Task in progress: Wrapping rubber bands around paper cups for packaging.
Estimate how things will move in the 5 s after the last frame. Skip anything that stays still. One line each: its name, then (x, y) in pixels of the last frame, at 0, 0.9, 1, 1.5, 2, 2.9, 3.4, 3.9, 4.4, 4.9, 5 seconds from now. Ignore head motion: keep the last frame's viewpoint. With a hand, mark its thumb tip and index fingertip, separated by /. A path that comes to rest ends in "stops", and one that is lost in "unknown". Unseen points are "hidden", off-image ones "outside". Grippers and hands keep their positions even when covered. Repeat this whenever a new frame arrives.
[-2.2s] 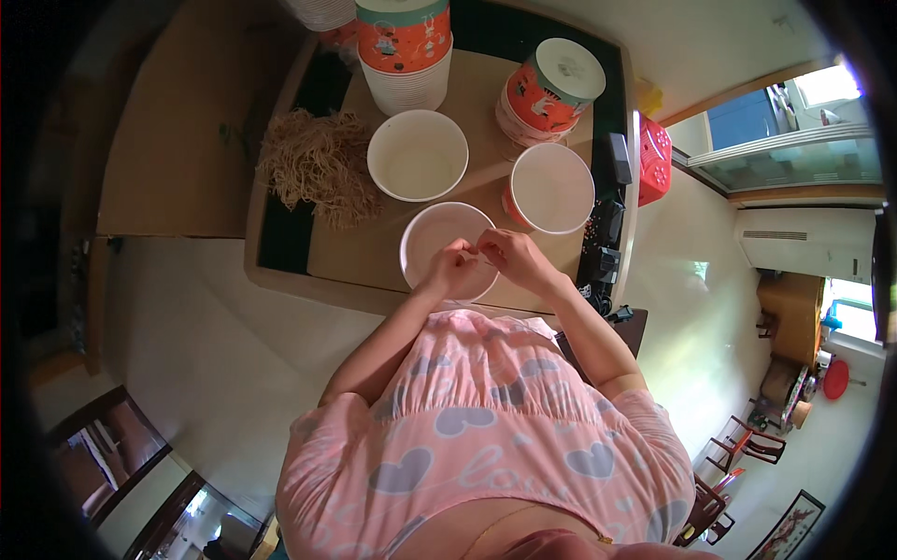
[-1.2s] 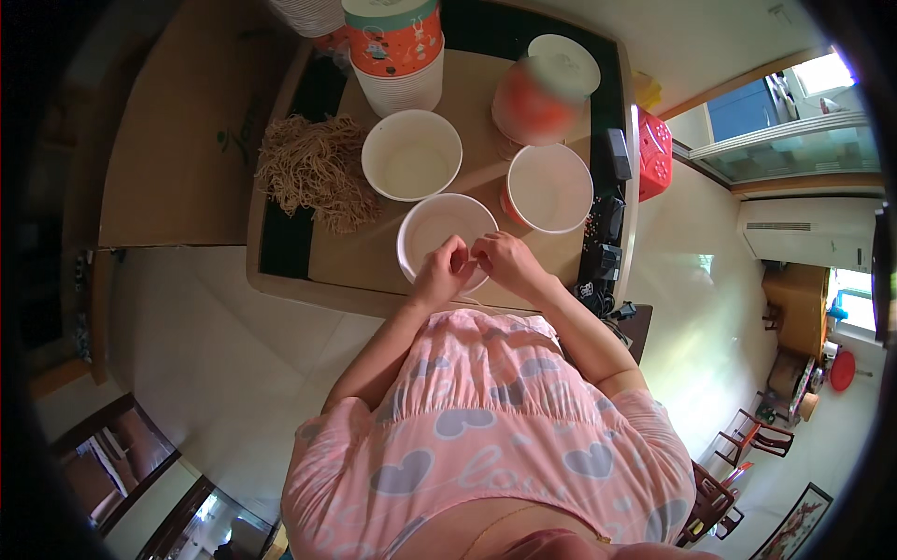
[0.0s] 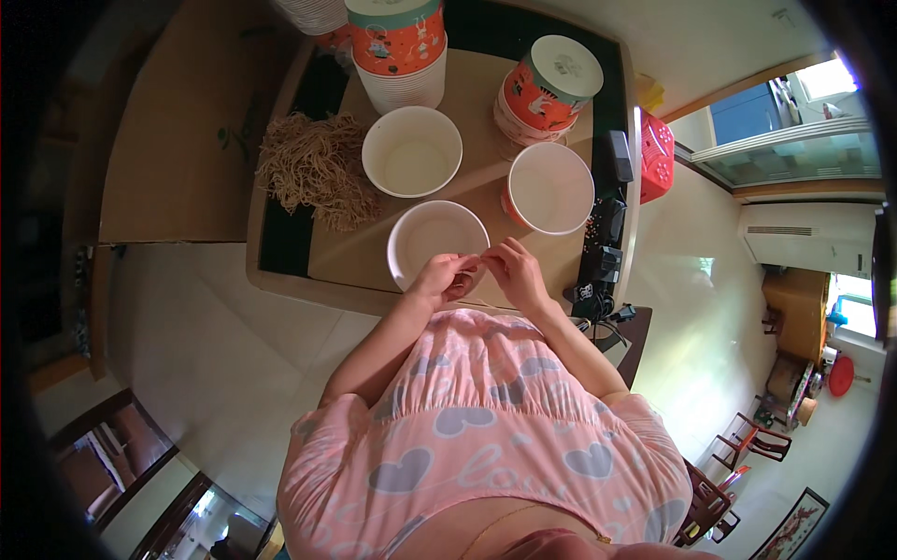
strand of tan twine: (481, 258) (479, 260) (476, 259) (476, 259) (469, 262) (463, 268) stops
left hand: (471, 256)/(477, 264) (468, 261)/(471, 263) (468, 262)/(471, 261) (468, 261)/(472, 258) (463, 261)/(463, 261) (456, 267)/(455, 268) (457, 269)/(457, 270) (459, 272)/(459, 270) (450, 268)/(452, 269) (464, 275)/(461, 273) (465, 274)/(460, 273)
right hand: (489, 261)/(488, 257) (489, 263)/(486, 255) (484, 266)/(481, 259) (481, 264)/(483, 261) (476, 269)/(478, 261) (471, 274)/(472, 270) (473, 276)/(477, 271) stops

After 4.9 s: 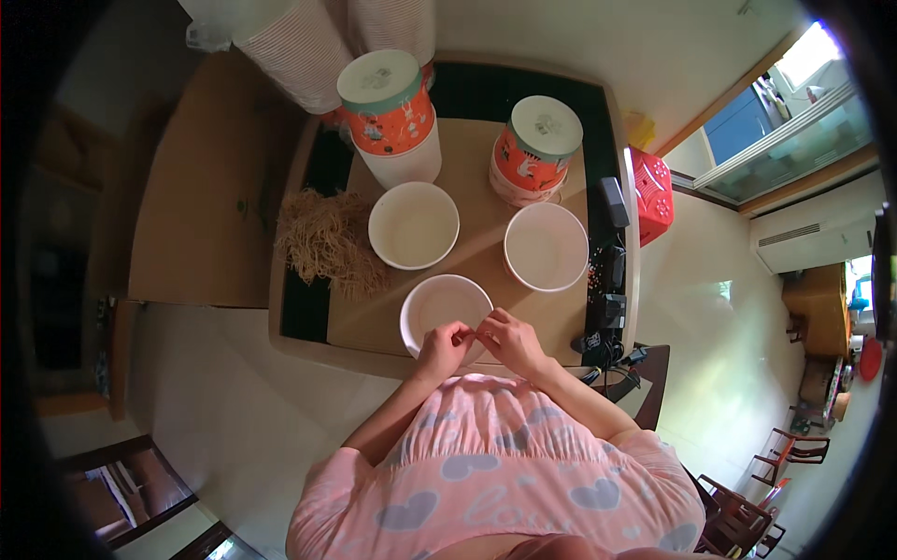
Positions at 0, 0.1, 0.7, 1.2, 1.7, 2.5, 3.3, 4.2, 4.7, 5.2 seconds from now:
orange printed paper cup with white interior: (446, 312) (446, 312) (446, 311) (450, 313) (447, 317) (451, 323) (482, 331) (487, 320) stops
strand of tan twine: (474, 333) (474, 334) (475, 334) (476, 335) (491, 348) (488, 335) (426, 312) (439, 343) (440, 356) (549, 339)
left hand: (472, 336)/(469, 334) (472, 335)/(468, 334) (469, 334)/(465, 334) (468, 337)/(468, 340) (485, 355)/(486, 355) (470, 336)/(473, 336) (393, 332)/(395, 338) (432, 345)/(445, 348) (438, 361)/(447, 367) (478, 345)/(479, 334)
right hand: (483, 337)/(483, 333) (482, 339)/(483, 336) (487, 337)/(487, 335) (491, 335)/(492, 331) (497, 342)/(498, 337) (495, 342)/(503, 315) (490, 289)/(480, 280) (518, 383)/(521, 376) (549, 344)/(542, 342) (556, 340)/(560, 330)

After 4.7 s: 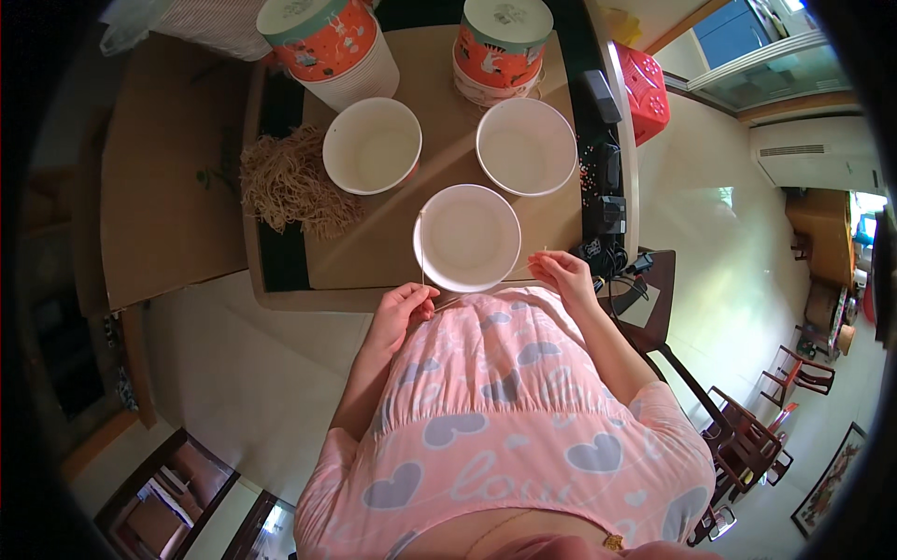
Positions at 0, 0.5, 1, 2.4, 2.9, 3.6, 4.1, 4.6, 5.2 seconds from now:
orange printed paper cup with white interior: (467, 238) (467, 238) (466, 232) (473, 221) (470, 220) (464, 225) (467, 221) (463, 218) (476, 225)
strand of tan twine: (425, 283) (542, 251) (498, 252) (490, 277) (493, 303) (504, 239) (503, 234) (501, 232) (507, 246)
left hand: (423, 289)/(434, 294) (463, 266)/(461, 253) (455, 259)/(449, 254) (486, 252)/(479, 236) (473, 255)/(470, 241) (474, 258)/(474, 244) (483, 244)/(479, 230) (490, 241)/(483, 227) (499, 237)/(493, 261)
right hand: (544, 257)/(536, 255) (550, 252)/(553, 240) (507, 253)/(500, 252) (501, 288)/(499, 287) (477, 365)/(469, 366) (512, 243)/(510, 238) (508, 242)/(511, 235) (507, 233)/(507, 231) (513, 257)/(514, 250)

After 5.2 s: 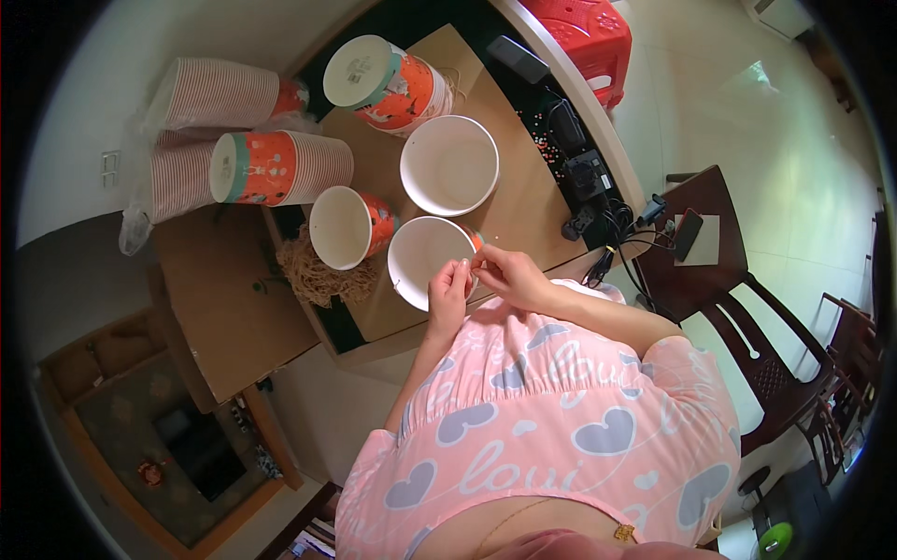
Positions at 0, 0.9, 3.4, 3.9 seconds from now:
left hand: (462, 260)/(467, 282) (459, 266)/(467, 283) (468, 274)/(470, 287) (483, 273)/(477, 271)

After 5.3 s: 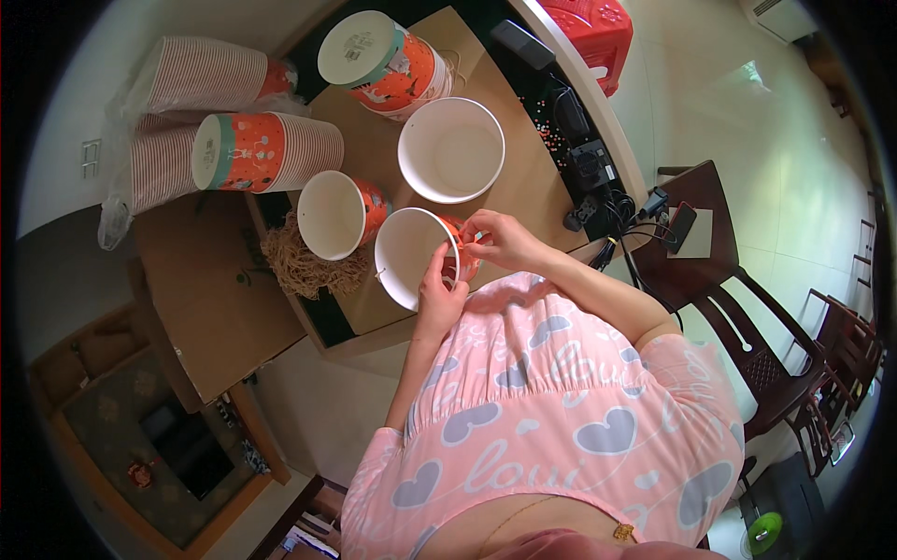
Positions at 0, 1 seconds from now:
left hand: (464, 277)/(452, 242) (469, 255)/(466, 243)

